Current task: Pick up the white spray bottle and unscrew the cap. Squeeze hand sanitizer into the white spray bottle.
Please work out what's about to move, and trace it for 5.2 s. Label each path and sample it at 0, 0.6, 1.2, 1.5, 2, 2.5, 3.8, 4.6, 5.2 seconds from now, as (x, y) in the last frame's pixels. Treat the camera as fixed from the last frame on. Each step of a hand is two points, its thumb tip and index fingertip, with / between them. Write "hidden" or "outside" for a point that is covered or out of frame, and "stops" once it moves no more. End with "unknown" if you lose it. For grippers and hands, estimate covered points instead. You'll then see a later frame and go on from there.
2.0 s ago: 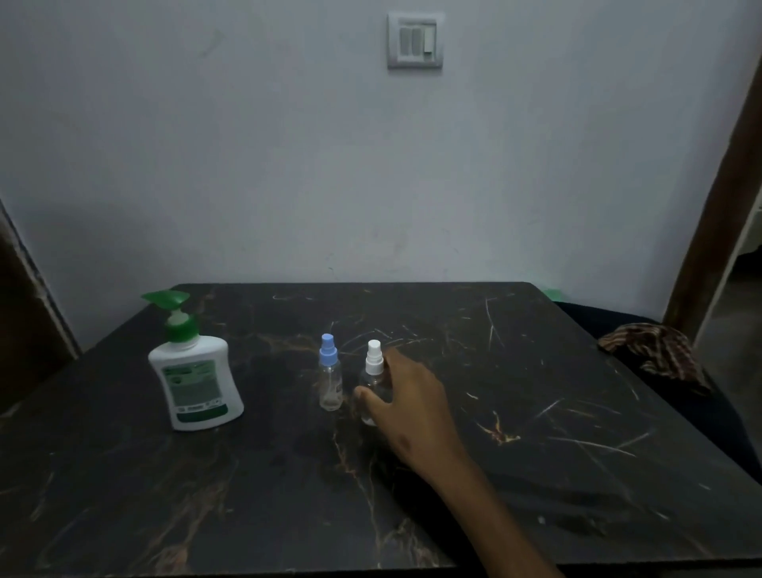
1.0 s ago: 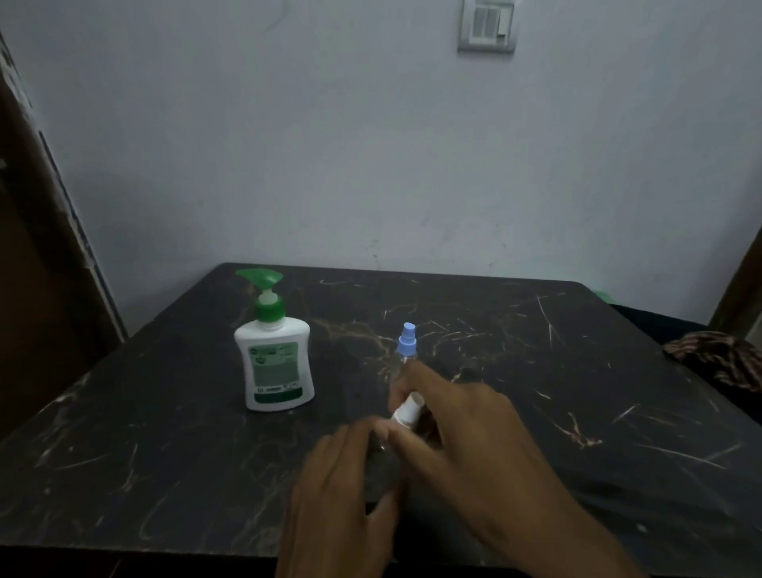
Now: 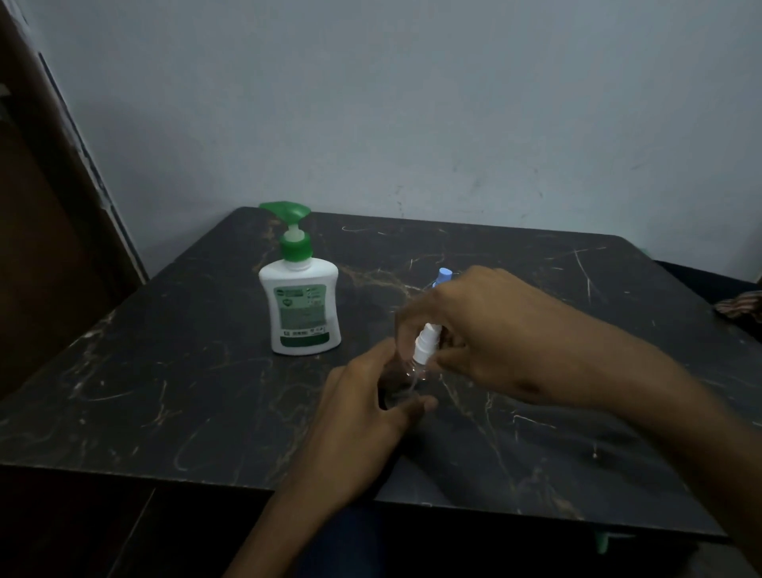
small clear plastic bottle: (404, 384) (407, 377) (384, 358) (345, 348) (351, 347) (374, 314) (359, 269) stops
white spray cap with tube: (426, 344) (507, 227) (465, 297) (386, 332) (392, 340) (408, 343) hidden hidden hidden
left hand: (430, 397)/(426, 359) (430, 397)/(425, 371) (417, 372)/(401, 353) (382, 357)/(367, 343) (385, 356)/(370, 338) (373, 323)/(352, 285) (330, 207)/(294, 209) (327, 262)/(305, 230) (296, 249)/(299, 238)
right hand: (434, 350)/(414, 358) (498, 253)/(466, 238) (457, 298)/(462, 284) (392, 347)/(393, 342) (396, 356)/(395, 347) (368, 354)/(372, 309) (346, 299)/(360, 254) (350, 294)/(367, 249) (347, 293)/(366, 247)

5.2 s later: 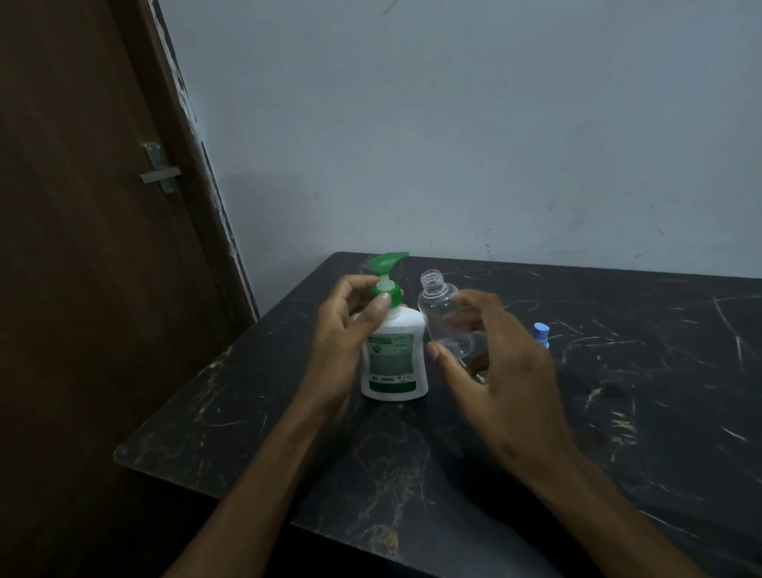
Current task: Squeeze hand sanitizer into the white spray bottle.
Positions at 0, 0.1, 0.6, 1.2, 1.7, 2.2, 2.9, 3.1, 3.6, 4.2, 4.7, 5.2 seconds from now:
left hand: (384, 299)/(387, 288) (367, 292)/(391, 285) (389, 295)/(391, 284) (368, 296)/(371, 283) (392, 301)/(386, 288) (409, 295)/(390, 281) (419, 298)/(386, 287) (392, 301)/(386, 292) (374, 298)/(391, 274) (401, 271)/(410, 259) (408, 240)/(414, 251) (403, 273)/(410, 280)
right hand: (432, 347)/(452, 300) (433, 348)/(453, 301) (435, 346)/(456, 300) (435, 346)/(454, 299) (436, 344)/(457, 300) (433, 348)/(452, 306) (435, 349)/(454, 305) (435, 350)/(454, 308) (432, 349)/(447, 302) (435, 346)/(448, 295) (430, 345)/(453, 285) (438, 344)/(457, 304)

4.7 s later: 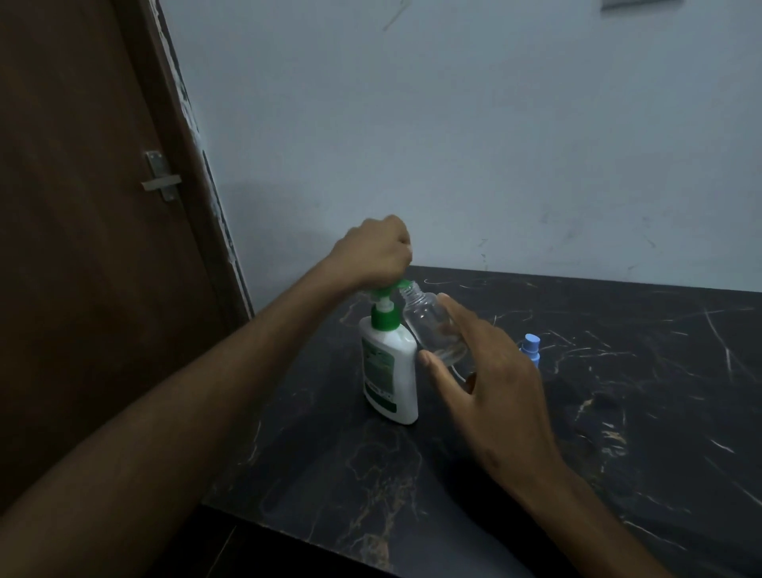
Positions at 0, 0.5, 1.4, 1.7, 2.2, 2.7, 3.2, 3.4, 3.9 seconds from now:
left hand: (403, 251)/(409, 261) (398, 283)/(405, 290) (409, 277)/(395, 283) (405, 279)/(398, 288) (408, 285)/(404, 292) (410, 277)/(404, 287) (416, 273)/(413, 287) (415, 270)/(417, 286) (419, 277)/(411, 288)
right hand: (422, 355)/(446, 296) (431, 355)/(450, 315) (435, 354)/(451, 323) (439, 353)/(457, 318) (439, 352)/(453, 330) stops

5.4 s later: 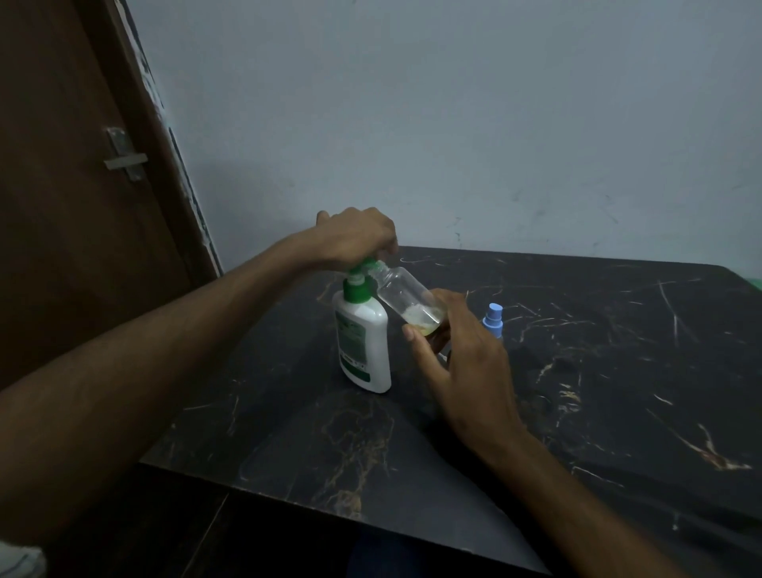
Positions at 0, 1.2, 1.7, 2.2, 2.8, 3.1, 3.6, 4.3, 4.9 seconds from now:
right hand: (411, 328)/(423, 301) (409, 328)/(421, 304) (407, 328)/(419, 301) (406, 328)/(430, 285) (406, 330)/(418, 308) stops

